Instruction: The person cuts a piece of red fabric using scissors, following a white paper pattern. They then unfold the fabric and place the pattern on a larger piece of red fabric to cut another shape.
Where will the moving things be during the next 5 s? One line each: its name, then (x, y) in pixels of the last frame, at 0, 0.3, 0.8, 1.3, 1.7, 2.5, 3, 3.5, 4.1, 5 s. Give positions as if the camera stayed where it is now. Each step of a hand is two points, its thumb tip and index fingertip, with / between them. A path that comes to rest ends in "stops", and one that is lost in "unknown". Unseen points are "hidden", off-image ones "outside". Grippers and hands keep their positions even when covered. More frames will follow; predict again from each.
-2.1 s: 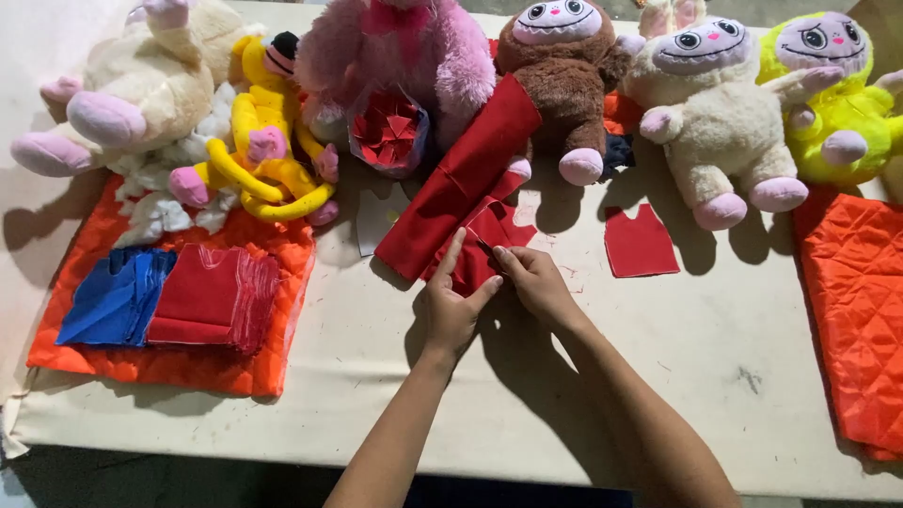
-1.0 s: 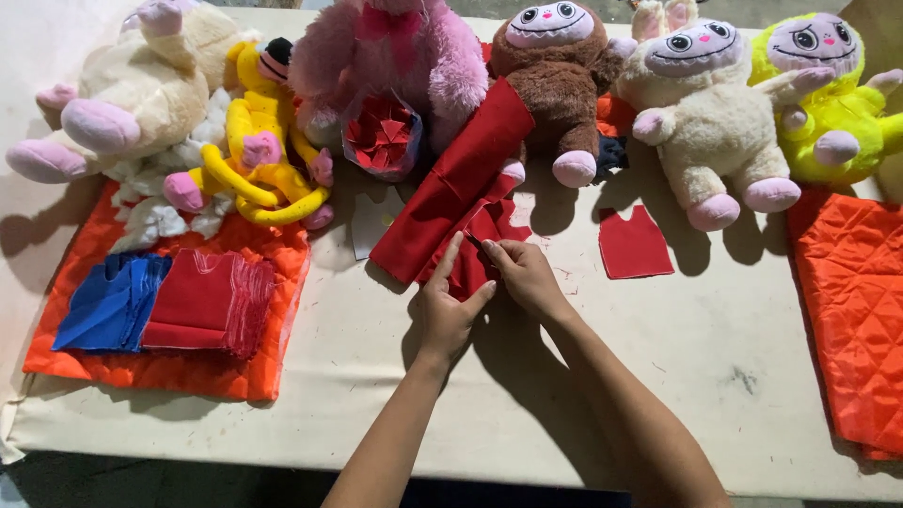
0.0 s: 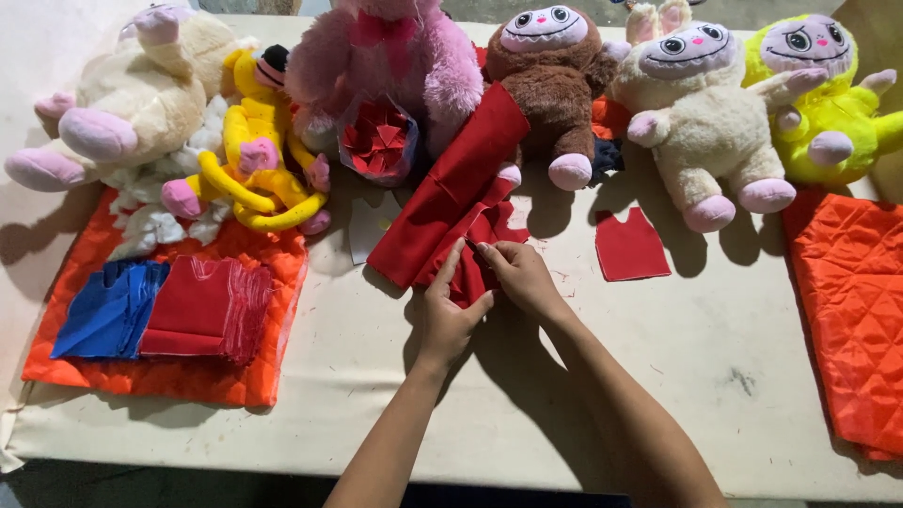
small black thread snips: (477, 247) (479, 248) (497, 246) (501, 244) (498, 258) (530, 272) (525, 272) (520, 273) (535, 239) (532, 242)
red vest-shaped fabric cutout: (491, 229) (491, 229) (488, 231) (489, 233) (495, 238) (530, 251) (518, 232) (479, 244) (486, 243) (482, 258)
left hand: (495, 293)/(461, 235) (496, 291)/(459, 233) (503, 293)/(460, 237) (506, 293)/(463, 236) (439, 249)/(425, 229) (462, 270)/(462, 242) (465, 243)/(487, 242) (465, 237)/(470, 231) (466, 225)/(484, 221) (471, 237)/(478, 230)
right hand: (482, 247)/(481, 266) (486, 250)/(484, 271) (494, 265)/(505, 245) (506, 257)/(511, 243) (504, 270)/(507, 253) (543, 282)/(535, 270) (537, 239)/(531, 237) (513, 275)/(506, 235) (508, 245)/(512, 236) (515, 256)/(507, 245)

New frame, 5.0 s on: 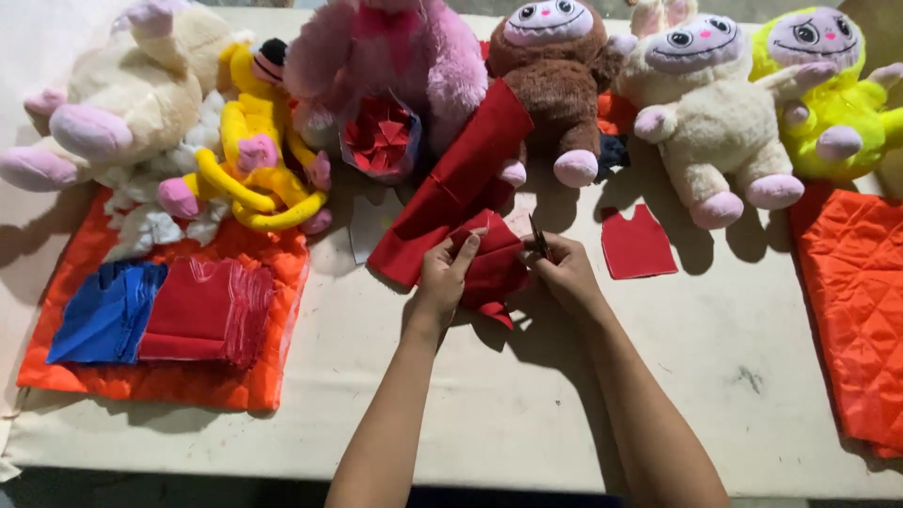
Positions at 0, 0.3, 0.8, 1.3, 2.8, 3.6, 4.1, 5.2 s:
small black thread snips: (539, 241) (541, 241) (541, 238) (516, 261) (513, 270) (511, 272) (513, 271) (533, 246)
red vest-shaped fabric cutout: (488, 258) (491, 257) (502, 293) (499, 305) (491, 317) (492, 319) (492, 319) (493, 309)
left hand: (477, 236)/(484, 229) (482, 235)/(491, 234) (513, 272)/(504, 272) (505, 255)/(511, 257) (509, 271)/(517, 277) (509, 276)/(517, 283) (510, 276)/(522, 277) (504, 264)/(511, 271)
right hand: (522, 256)/(514, 244) (517, 256)/(516, 248) (519, 251)/(517, 244) (524, 251)/(517, 272) (518, 259)/(522, 287) (516, 261)/(517, 286) (516, 259)/(519, 287) (542, 236)/(532, 270)

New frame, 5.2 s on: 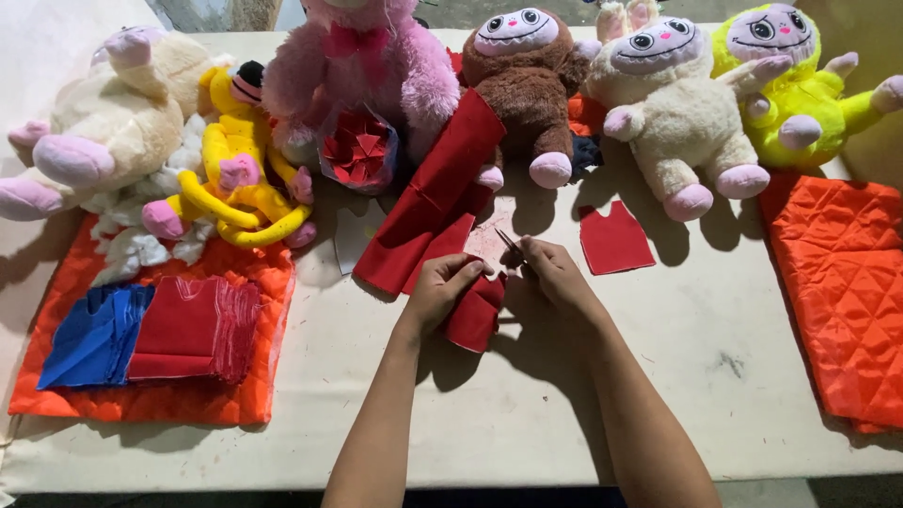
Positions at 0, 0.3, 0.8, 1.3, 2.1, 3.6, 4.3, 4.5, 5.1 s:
small black thread snips: (511, 247) (510, 247) (516, 235) (507, 241) (499, 250) (497, 251) (513, 244) (504, 244) (488, 251)
red vest-shaped fabric cutout: (476, 310) (467, 299) (473, 281) (467, 276) (464, 278) (463, 279) (457, 267) (458, 257) (459, 255)
left hand: (483, 266)/(491, 272) (463, 246)/(474, 262) (484, 276)/(468, 244) (488, 264)/(483, 257) (482, 257)/(477, 251) (482, 257)/(476, 254) (446, 241)/(454, 251) (436, 245)/(442, 254) (477, 246)/(460, 253)
right hand: (519, 236)/(511, 270) (489, 276)/(490, 261) (500, 253)/(500, 244) (515, 234)/(501, 266) (507, 246)/(508, 275) (506, 247)/(503, 274) (523, 232)/(504, 256) (494, 253)/(491, 244) (501, 251)/(490, 274)

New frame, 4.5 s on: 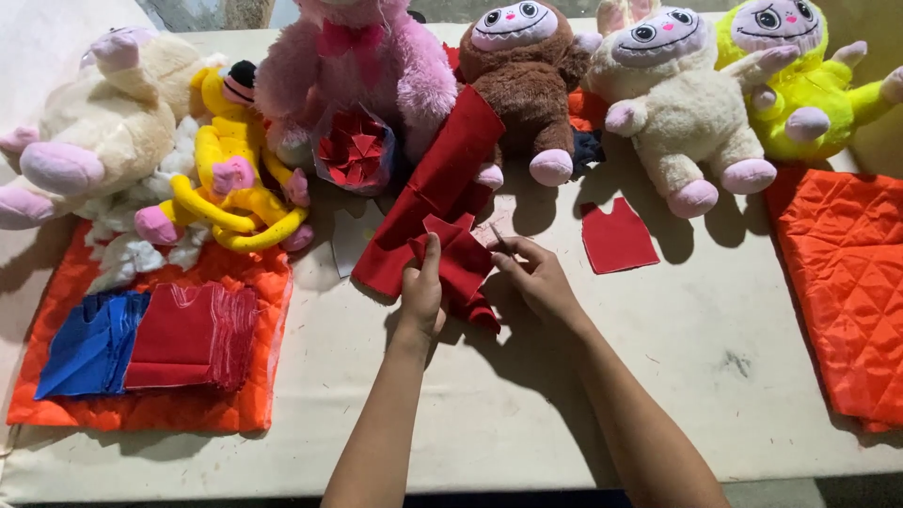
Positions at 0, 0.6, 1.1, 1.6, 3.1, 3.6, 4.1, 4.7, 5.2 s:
left hand: (435, 246)/(441, 255) (475, 248)/(458, 255) (479, 247)/(463, 261) (481, 246)/(463, 262) (476, 247)/(462, 255) (473, 252)/(465, 250) stops
right hand: (493, 255)/(490, 244) (501, 252)/(490, 275) (503, 251)/(498, 276) stops

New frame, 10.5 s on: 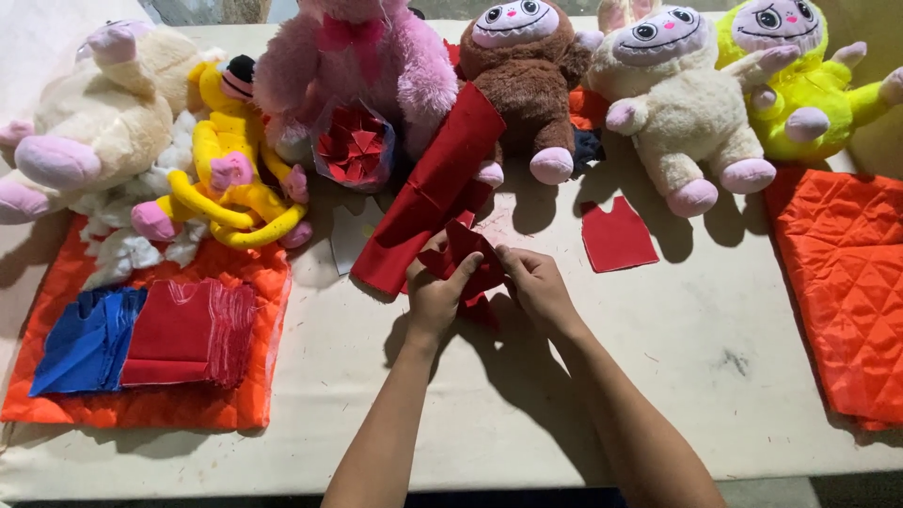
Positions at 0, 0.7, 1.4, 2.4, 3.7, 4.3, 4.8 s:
small black thread snips: (495, 251) (509, 243) (570, 228) (523, 241) (510, 252) (512, 266) (501, 268)
red vest-shaped fabric cutout: (464, 260) (457, 258) (383, 232) (480, 282) (465, 281) (465, 284) (455, 281)
left hand: (482, 251)/(465, 232) (465, 238)/(456, 229) (328, 219)/(370, 210) (485, 275)/(481, 255) (472, 267)/(462, 265) (475, 265)/(464, 266) (469, 264)/(452, 260)
right hand: (501, 245)/(500, 280) (489, 257)/(493, 254) (551, 219)/(542, 219) (494, 253)/(498, 253) (526, 243)/(498, 264) (523, 262)/(514, 277) (510, 265)/(500, 280)

